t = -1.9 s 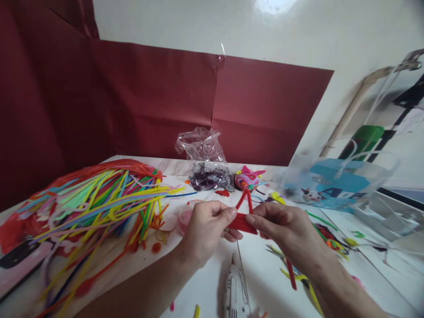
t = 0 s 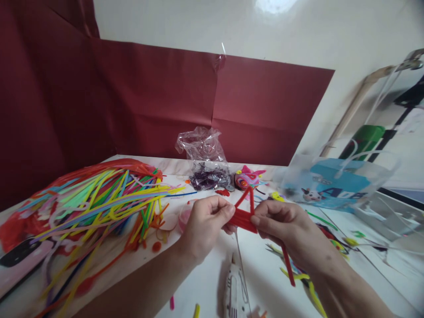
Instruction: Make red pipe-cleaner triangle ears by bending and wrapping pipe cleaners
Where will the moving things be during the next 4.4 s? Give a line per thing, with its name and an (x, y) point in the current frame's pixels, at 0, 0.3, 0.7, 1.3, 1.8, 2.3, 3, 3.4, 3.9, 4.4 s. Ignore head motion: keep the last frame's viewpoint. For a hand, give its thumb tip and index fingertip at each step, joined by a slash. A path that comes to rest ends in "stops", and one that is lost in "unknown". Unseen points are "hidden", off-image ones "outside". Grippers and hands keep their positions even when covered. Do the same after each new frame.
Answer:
red pipe-cleaner triangle ear: (244, 216) (245, 215) (243, 218) (246, 203) (243, 208) (240, 212) (239, 214) (240, 216) (242, 218) (244, 219)
left hand: (236, 205)/(236, 217) (238, 204)/(237, 217) (236, 207)/(234, 218) (242, 220)/(247, 202) (234, 216)/(243, 212) (234, 205)/(236, 209) (237, 200)/(238, 210) (236, 205)/(236, 214) (236, 207)/(236, 217) (241, 209)/(239, 216)
right hand: (248, 216)/(260, 232) (249, 216)/(261, 231) (247, 219)/(259, 234) (246, 211)/(246, 221) (242, 221)/(235, 224) (247, 208)/(251, 216) (241, 212)/(248, 224) (243, 211)/(247, 224) (247, 208)/(251, 226) (244, 216)/(256, 231)

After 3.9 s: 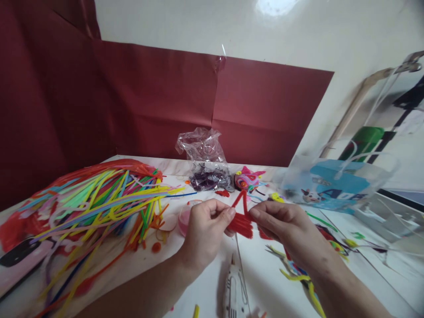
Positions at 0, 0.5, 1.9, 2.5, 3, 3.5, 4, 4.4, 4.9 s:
red pipe-cleaner triangle ear: (241, 219) (244, 220) (239, 220) (242, 210) (243, 221) (239, 221) (243, 224) stops
left hand: (236, 208)/(236, 217) (241, 210)/(239, 217) (233, 208)/(229, 207) (238, 217)/(250, 224) (244, 213)/(252, 220) (239, 209)/(239, 212) (242, 213)/(239, 219) (244, 212)/(243, 222) (243, 213)/(243, 223)
right hand: (246, 209)/(250, 227) (244, 216)/(255, 232) (245, 218)/(252, 233) (240, 216)/(240, 223) (241, 216)/(247, 227) (245, 213)/(252, 221) (248, 214)/(255, 229) (248, 217)/(254, 231) (248, 217)/(251, 229)

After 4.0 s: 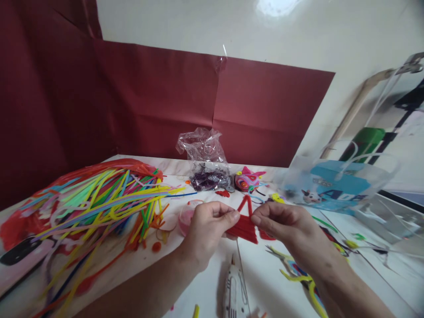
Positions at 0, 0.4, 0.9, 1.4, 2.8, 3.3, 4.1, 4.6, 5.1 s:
red pipe-cleaner triangle ear: (244, 224) (244, 225) (244, 226) (241, 226) (246, 205) (243, 209) (242, 224) (242, 228) (246, 215)
left hand: (243, 212)/(240, 219) (245, 212)/(244, 222) (244, 213)/(244, 223) (237, 212)/(234, 221) (240, 221)/(250, 203) (239, 219)/(246, 211) (238, 211)/(237, 218) (239, 215)/(238, 221) (234, 216)/(244, 209)
right hand: (249, 214)/(256, 229) (248, 217)/(255, 231) (248, 217)/(252, 229) (251, 210)/(254, 229) (247, 207)/(251, 218) (241, 222)/(235, 225) (251, 217)/(255, 230) (245, 225)/(253, 241) (251, 212)/(252, 224)

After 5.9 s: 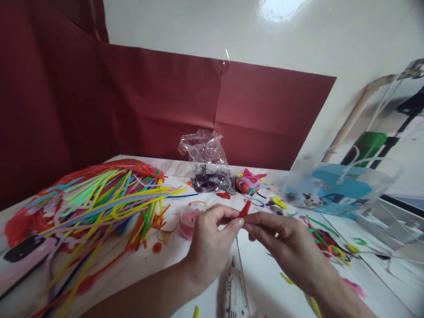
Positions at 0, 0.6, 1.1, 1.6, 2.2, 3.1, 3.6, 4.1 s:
red pipe-cleaner triangle ear: (244, 213) (244, 230) (247, 228) (244, 223) (244, 209) (240, 222) (244, 228) (244, 228)
left hand: (241, 219)/(245, 220) (240, 218)/(241, 223) (243, 217)/(243, 221) (229, 204)/(234, 207) (241, 220)/(249, 205) (238, 208)/(237, 212) (243, 215)/(242, 219) (239, 206)/(242, 219)
right hand: (245, 226)/(238, 232) (249, 223)/(254, 233) (251, 223)/(256, 236) (249, 219)/(258, 229) (247, 215)/(237, 219) (247, 209)/(247, 222) (243, 215)/(247, 225) (244, 217)/(254, 229)

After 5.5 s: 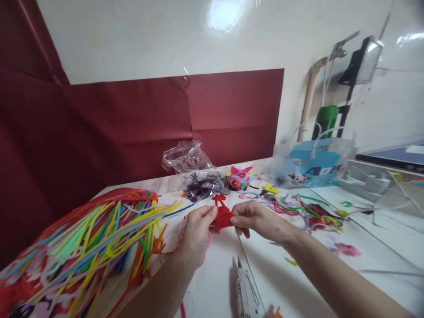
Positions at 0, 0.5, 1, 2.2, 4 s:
red pipe-cleaner triangle ear: (223, 216) (224, 220) (233, 230) (279, 224) hidden
left hand: (221, 205)/(225, 214) (226, 219)/(222, 225) (233, 229)/(229, 236) (244, 253)/(247, 260) (230, 235)/(231, 245)
right hand: (228, 223)/(237, 229) (229, 222)/(242, 233) (253, 194)/(253, 208) (280, 219)/(279, 217) unknown

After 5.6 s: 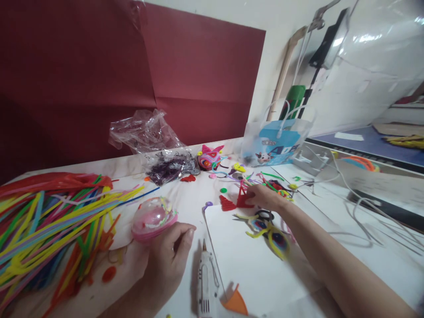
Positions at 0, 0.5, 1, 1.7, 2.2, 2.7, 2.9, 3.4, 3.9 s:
red pipe-cleaner triangle ear: (244, 198) (230, 197) (200, 227) (199, 224) (183, 222) (183, 232) (185, 221) (184, 209) (179, 208)
left hand: (190, 231)/(196, 236) (193, 227)/(195, 228) (195, 226)/(195, 233) (196, 231)/(196, 237) (172, 213)/(172, 220) (178, 223)/(180, 227) (171, 221)/(174, 220) (169, 221)/(166, 217) (163, 209)/(162, 209)
right hand: (243, 199)/(243, 197) (230, 194)/(235, 199) (208, 221)/(216, 235) (205, 233)/(215, 243) (192, 216)/(202, 216) (183, 221)/(193, 222) (189, 205)/(195, 209) (180, 215)/(188, 218) (186, 216)/(175, 215)

